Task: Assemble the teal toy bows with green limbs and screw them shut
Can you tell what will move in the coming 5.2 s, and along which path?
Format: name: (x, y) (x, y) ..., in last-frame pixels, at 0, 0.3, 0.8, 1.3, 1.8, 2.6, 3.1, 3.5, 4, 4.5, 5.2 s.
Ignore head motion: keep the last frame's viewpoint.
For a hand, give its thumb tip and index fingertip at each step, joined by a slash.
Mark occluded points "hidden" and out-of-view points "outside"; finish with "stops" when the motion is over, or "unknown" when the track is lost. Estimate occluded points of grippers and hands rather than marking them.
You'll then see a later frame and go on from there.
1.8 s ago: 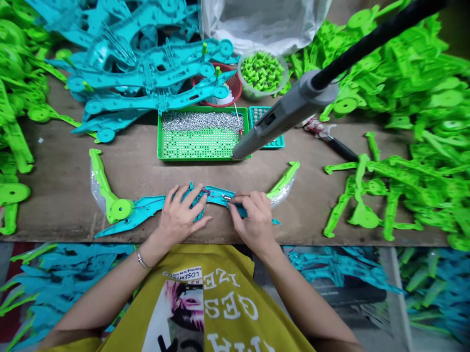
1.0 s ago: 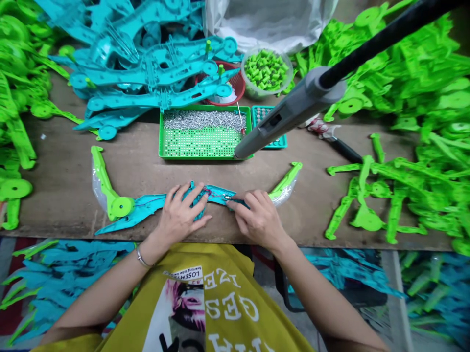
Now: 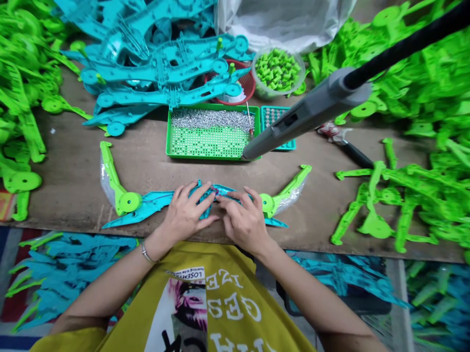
teal bow cover shell: hidden hidden hidden hidden hidden hidden (166, 74) (114, 14) outside (250, 208) (275, 200)
left hand: (214, 214)/(215, 195) (213, 215)/(214, 195) (213, 214)/(214, 195) (213, 211)/(214, 197) (213, 211)/(214, 196) (216, 212)/(214, 193) (218, 214)/(213, 192) (217, 215)/(213, 194) (211, 213)/(207, 204) (211, 209)/(207, 200) (210, 208)/(211, 193)
right hand: (227, 210)/(218, 208) (228, 209)/(217, 204) (223, 206)/(215, 205) (269, 198)/(262, 198) (251, 211)/(246, 215) (217, 169)/(205, 167) (174, 73)/(167, 62) (130, 23)/(132, 29) (94, 188)/(58, 181) (279, 221)/(271, 206) (292, 216)/(283, 199)

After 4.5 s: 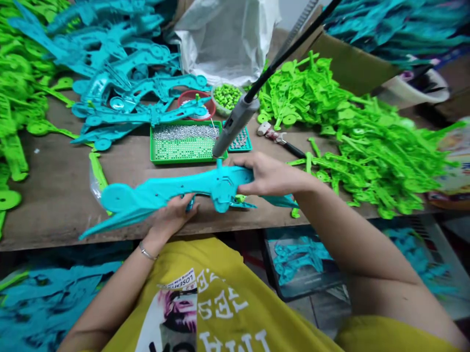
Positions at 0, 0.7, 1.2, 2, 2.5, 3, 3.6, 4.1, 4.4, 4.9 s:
teal bow body with green limbs: (192, 203) (192, 203) (192, 203) (192, 203) (192, 203) (192, 203) (192, 203) (187, 197) (194, 189) (211, 184)
teal bow cover shell: (220, 186) (241, 184) (193, 181) (190, 186) (186, 195) (187, 197) (181, 199) (187, 196) (188, 190) (191, 185)
left hand: (195, 204)/(191, 198) (194, 203)/(193, 191) (195, 204)/(192, 194) (196, 205)/(191, 200) (199, 213)/(192, 204) (194, 227)/(190, 212) (170, 186)/(171, 175) (187, 195)/(186, 179) (188, 192)/(187, 181) (260, 183)/(232, 189)
right hand: (240, 190)/(234, 182) (253, 192)/(246, 183) (207, 185)/(197, 176) (202, 190)/(187, 176) (191, 199)/(183, 186) (191, 200)/(183, 187) (196, 207)/(199, 205) (189, 206)/(188, 207) (185, 200)/(185, 200) (189, 198)/(186, 193)

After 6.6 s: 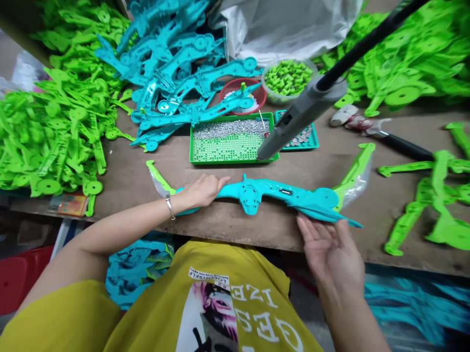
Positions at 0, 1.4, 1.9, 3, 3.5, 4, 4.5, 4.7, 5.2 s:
teal bow cover shell: (250, 194) (234, 199) (220, 200) (215, 202) (210, 201) (213, 201) (217, 199) stops
left hand: (221, 185)/(225, 180) (184, 206)/(180, 201) (177, 225)/(180, 202) (186, 231)/(180, 199) (181, 229)/(167, 190) (188, 230)/(169, 188) (189, 231)/(172, 188) stops
right hand: (335, 218)/(319, 215) (200, 203)/(202, 204) (196, 209)/(201, 211) (196, 215)/(202, 217) (196, 214)/(205, 217) (200, 211)/(203, 213) (201, 203)/(199, 210) (201, 203)/(200, 210) (199, 221)/(207, 228)

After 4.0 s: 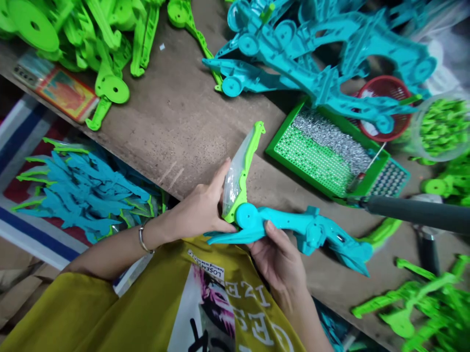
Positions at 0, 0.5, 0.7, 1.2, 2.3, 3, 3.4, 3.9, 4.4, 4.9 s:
teal bow body with green limbs: (311, 232) (309, 227) (311, 226) (311, 223) (301, 221) (304, 221) (313, 222) (326, 226) (334, 221) (318, 217)
teal bow cover shell: (311, 230) (309, 225) (311, 224) (311, 221) (301, 219) (304, 219) (313, 220) (326, 224) (336, 219) (320, 215)
left hand: (235, 229)/(227, 159) (233, 229)/(227, 161) (235, 227)/(230, 160) (232, 223)/(228, 159) (229, 223)/(228, 162) (232, 226)/(228, 200) (233, 225)/(229, 197) (222, 220)/(221, 225) (246, 209)/(237, 196) (231, 204)/(217, 191)
right hand: (266, 219)/(262, 220) (270, 209)/(252, 210) (271, 210)/(253, 210) (259, 230)/(254, 235) (244, 234)/(248, 213) (241, 234)/(250, 216) (257, 216)/(251, 216) (258, 214)/(256, 211) (277, 199)/(259, 198) (399, 255)/(379, 243)

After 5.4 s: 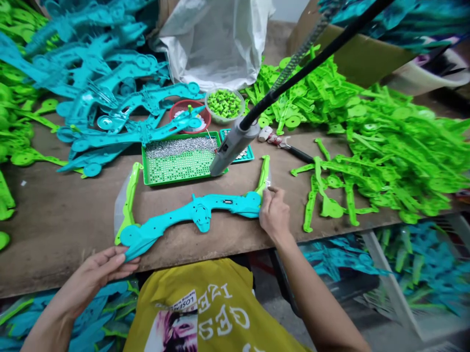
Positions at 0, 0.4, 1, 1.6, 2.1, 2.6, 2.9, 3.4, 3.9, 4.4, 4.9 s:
teal bow body with green limbs: (200, 213) (197, 211) (198, 209) (199, 208) (194, 206) (194, 207) (192, 207) (193, 207) (192, 209) (185, 207) (185, 207)
teal bow cover shell: (200, 211) (197, 209) (198, 207) (199, 206) (194, 204) (194, 205) (192, 205) (193, 205) (192, 207) (184, 205) (184, 205)
gray electric screwdriver: (234, 145) (234, 145) (234, 145) (234, 145) (234, 145) (234, 145) (234, 145) (234, 145) (234, 145) (234, 145) (239, 136)
small red-handled metal tool: hidden hidden hidden (211, 144) (205, 162) stops
left hand: (130, 254)/(131, 252) (123, 247)/(124, 247) (111, 252)/(116, 254) (101, 257)/(106, 257) (216, 212)/(217, 199) (218, 200)/(219, 199) (218, 199)/(217, 202) (224, 198)/(223, 200) (216, 211)/(223, 199) (199, 212)/(212, 199) (203, 215)/(215, 198)
right hand: (266, 191)/(267, 190) (261, 195)/(265, 190) (228, 142)/(224, 141) (213, 138)/(213, 137) (233, 203)/(234, 205) (246, 200)/(252, 183) (264, 207)/(271, 192) (253, 217)/(264, 192) (252, 215)/(262, 192) (240, 192)/(255, 169) (197, 146)/(202, 134)

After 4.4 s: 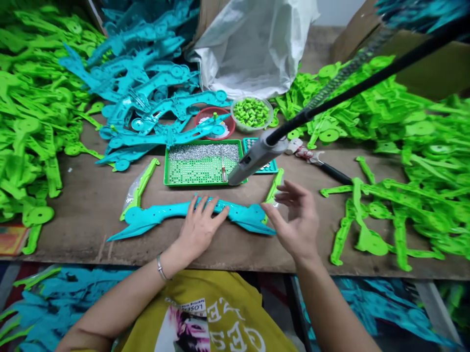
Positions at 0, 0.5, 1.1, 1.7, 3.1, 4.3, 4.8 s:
gray electric screwdriver: (256, 157) (253, 146) (237, 152) (268, 183) (262, 173) (263, 190) (251, 195)
left hand: (212, 218)/(227, 208) (216, 221)/(229, 207) (217, 222)/(228, 207) (217, 224)/(230, 204) (218, 222)/(229, 205) stops
right hand: (258, 205)/(277, 183) (219, 153)/(225, 142) (209, 156)/(219, 153) (224, 188)/(230, 188) (218, 183)/(226, 172) (221, 194)/(227, 187) (209, 203)/(218, 196)

